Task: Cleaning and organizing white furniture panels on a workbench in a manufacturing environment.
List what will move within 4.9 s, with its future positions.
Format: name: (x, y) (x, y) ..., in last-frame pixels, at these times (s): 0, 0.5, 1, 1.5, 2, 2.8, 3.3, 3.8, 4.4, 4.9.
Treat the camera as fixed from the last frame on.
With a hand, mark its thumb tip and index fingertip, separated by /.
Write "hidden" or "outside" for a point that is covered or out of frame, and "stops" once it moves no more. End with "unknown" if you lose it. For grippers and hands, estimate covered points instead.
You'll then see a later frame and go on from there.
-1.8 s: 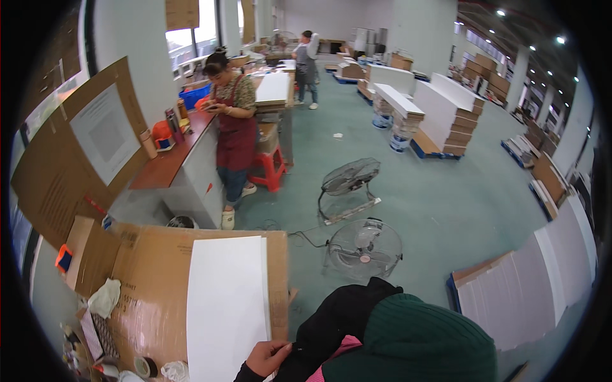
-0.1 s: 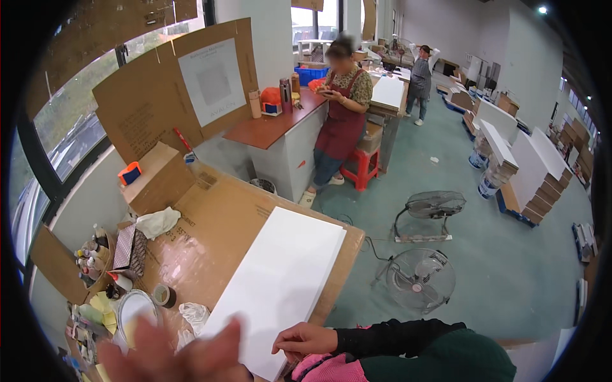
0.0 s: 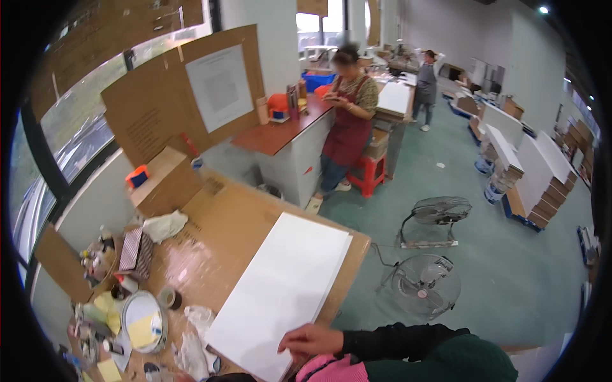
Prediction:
left hand: (85, 362)/(148, 244) (150, 256)/(175, 226) (223, 280)/(231, 276) (247, 339)/(252, 337) (339, 326)/(344, 328) (482, 318)/(478, 322) outside unknown
right hand: (286, 341)/(280, 348) (294, 322)/(290, 331) (276, 338)/(268, 320) (268, 377)/(266, 371) (341, 373)/(346, 368) (492, 324)/(490, 324) outside outside unknown

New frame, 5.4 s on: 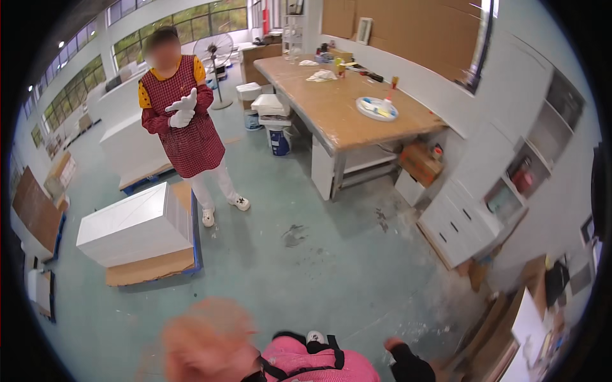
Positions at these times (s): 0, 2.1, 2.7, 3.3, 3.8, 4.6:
left hand: outside (243, 77)/(244, 80) (274, 73)/(274, 74) (276, 73)/(274, 73) (276, 70)/(276, 72) (275, 76)/(275, 78)
right hand: (377, 343)/(378, 344) (247, 91)/(248, 93) (258, 75)/(258, 77) (261, 36)/(258, 38) (268, 37)/(261, 36) (269, 35)/(263, 33)

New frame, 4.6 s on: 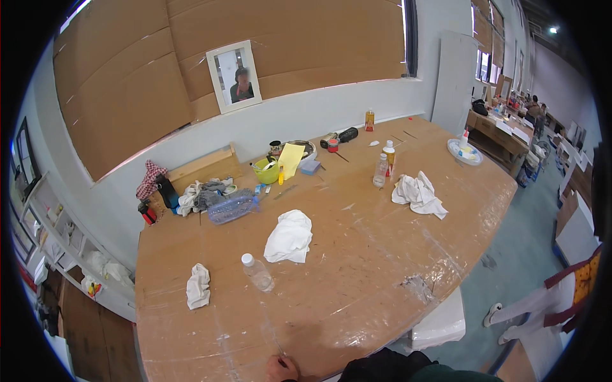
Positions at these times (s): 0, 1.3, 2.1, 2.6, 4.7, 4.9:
left hand: (284, 357)/(281, 358) (273, 358)/(271, 360) (275, 358)/(274, 362) (278, 359)/(275, 363) (262, 354)/(261, 357) (275, 349)/(269, 349)

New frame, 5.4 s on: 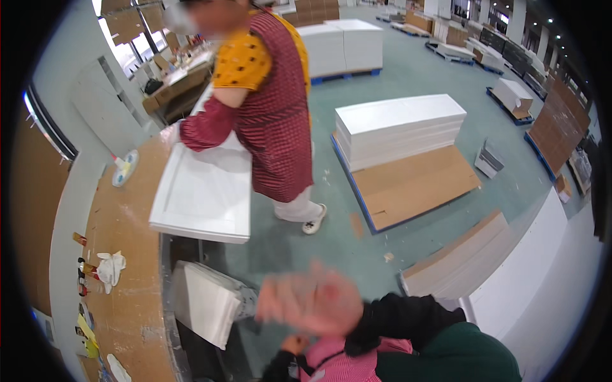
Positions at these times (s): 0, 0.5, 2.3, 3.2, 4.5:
left hand: (306, 338)/(306, 341) (357, 161)/(361, 171) (277, 80)/(276, 83) (270, 32)/(271, 33) (255, 31)/(256, 33)
right hand: (330, 258)/(302, 308) (405, 138)/(401, 139) (315, 64)/(315, 66) (261, 46)/(262, 47) (254, 37)/(254, 37)

